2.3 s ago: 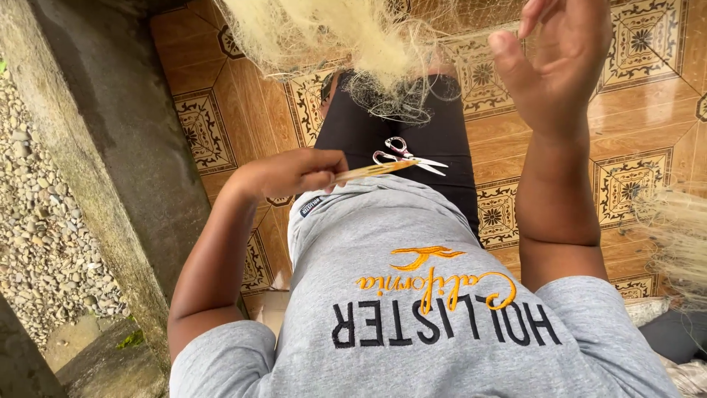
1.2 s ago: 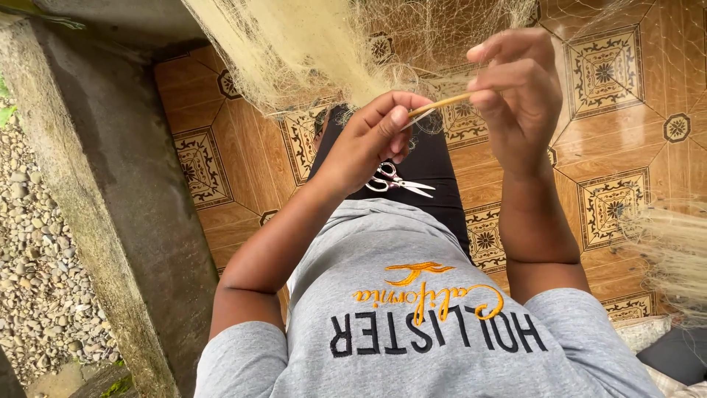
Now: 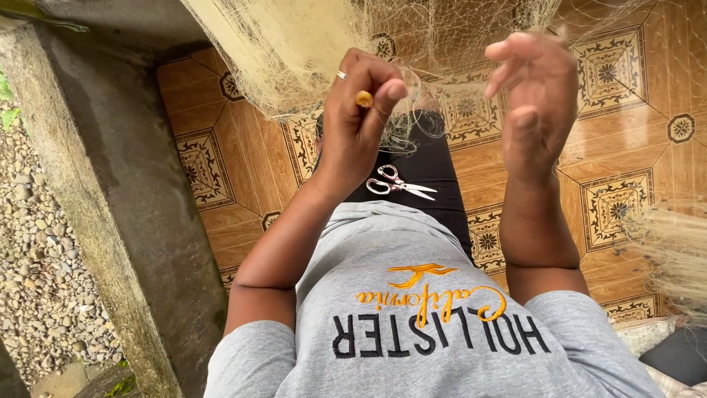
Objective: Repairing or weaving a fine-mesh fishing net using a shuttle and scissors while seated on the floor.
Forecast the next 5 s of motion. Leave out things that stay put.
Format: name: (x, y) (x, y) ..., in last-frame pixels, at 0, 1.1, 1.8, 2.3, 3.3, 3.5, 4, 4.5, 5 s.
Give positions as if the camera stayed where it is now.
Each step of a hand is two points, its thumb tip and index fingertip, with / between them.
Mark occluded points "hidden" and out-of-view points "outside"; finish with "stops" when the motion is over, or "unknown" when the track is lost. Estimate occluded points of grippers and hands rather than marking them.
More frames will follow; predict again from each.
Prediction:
yellow netting shuttle: (363, 99) (352, 114) (372, 102) (392, 103) (350, 99) (370, 168) (306, 183) (419, 124) (473, 90)
left hand: (404, 84)/(404, 97) (393, 98)/(393, 96) (411, 89)/(410, 86) (438, 93)/(434, 71) (391, 72)/(395, 65) (384, 109)/(385, 84) (313, 178)/(307, 175) (433, 135)/(425, 138) (426, 124)/(448, 129)
right hand: (524, 107)/(514, 44) (496, 64)/(484, 64) (498, 75)/(480, 74) (496, 69)/(480, 85) (495, 64)/(481, 87) (503, 56)/(496, 65) (511, 43)/(519, 45) (461, 141)/(451, 102) (494, 81)/(498, 76)

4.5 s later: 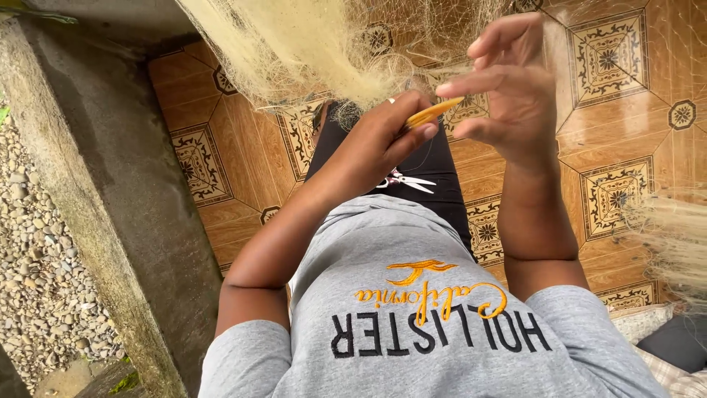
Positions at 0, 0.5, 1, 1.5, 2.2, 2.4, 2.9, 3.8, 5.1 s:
yellow netting shuttle: (420, 117) (476, 81) (496, 58) (441, 94) (390, 88) (424, 101) (405, 60) (398, 81) (432, 80)
pale fine-mesh fishing net: (353, 46) (363, 47) (367, 50) (349, 34) (365, 28) (364, 31) (366, 31) (366, 36) (369, 41)
left hand: (434, 128)/(426, 132) (427, 117)/(449, 122) (383, 174)/(378, 187) (428, 163)/(418, 114) (422, 101)/(409, 71) (441, 97)/(439, 75) (448, 75)/(445, 77) (438, 91)/(428, 77) (411, 98)/(420, 64)
right hand: (464, 134)/(453, 94) (497, 72)/(501, 66) (547, 45)/(552, 39) (475, 89)/(477, 83) (511, 80)/(500, 75) (511, 79)/(499, 75) (474, 94)/(475, 78) (479, 82)/(487, 83) (478, 69)/(489, 70)

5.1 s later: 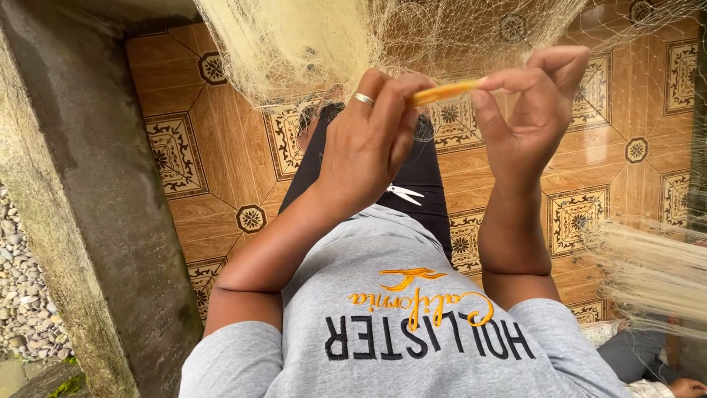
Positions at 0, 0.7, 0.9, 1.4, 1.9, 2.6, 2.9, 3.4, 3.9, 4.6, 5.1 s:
yellow netting shuttle: (433, 95) (437, 112) (438, 109) (422, 113) (413, 111) (440, 140) (442, 129) (435, 115) (425, 109) (425, 116) (424, 124)
left hand: (411, 110)/(423, 78) (403, 131)/(420, 103) (393, 137)/(421, 99) (377, 144)/(402, 102) (372, 142)/(392, 99) (389, 158)/(424, 124) (398, 149)/(427, 119) (391, 133)/(418, 103) (386, 125)/(406, 99) (374, 133)/(410, 107) (375, 136)/(412, 113)
right hand: (476, 89)/(486, 90) (503, 102)/(493, 107) (507, 100)/(494, 105) (497, 99)/(492, 100) (471, 101)/(487, 98) (482, 100)/(492, 91) (490, 96)/(543, 67) (472, 109)/(469, 101) (481, 98)/(476, 101) (480, 100)/(473, 105) (478, 99)/(480, 95)

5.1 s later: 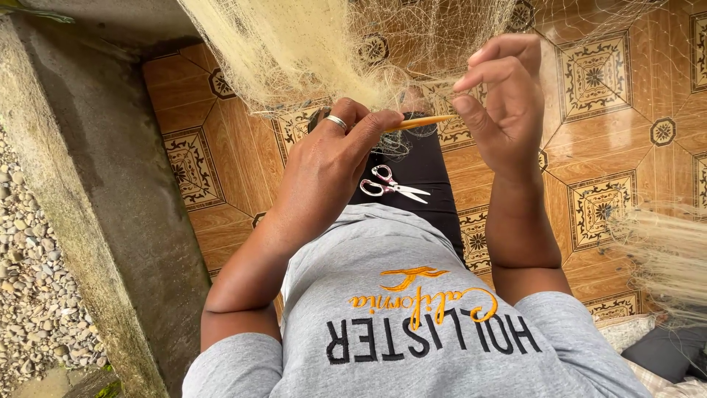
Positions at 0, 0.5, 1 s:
yellow netting shuttle: (409, 124) (409, 124) (386, 117)
left hand: (363, 139)/(395, 114) (363, 143)/(394, 116) (352, 133)/(370, 110)
right hand: (461, 94)/(464, 91) (466, 91)/(452, 76) (458, 80)/(453, 79)

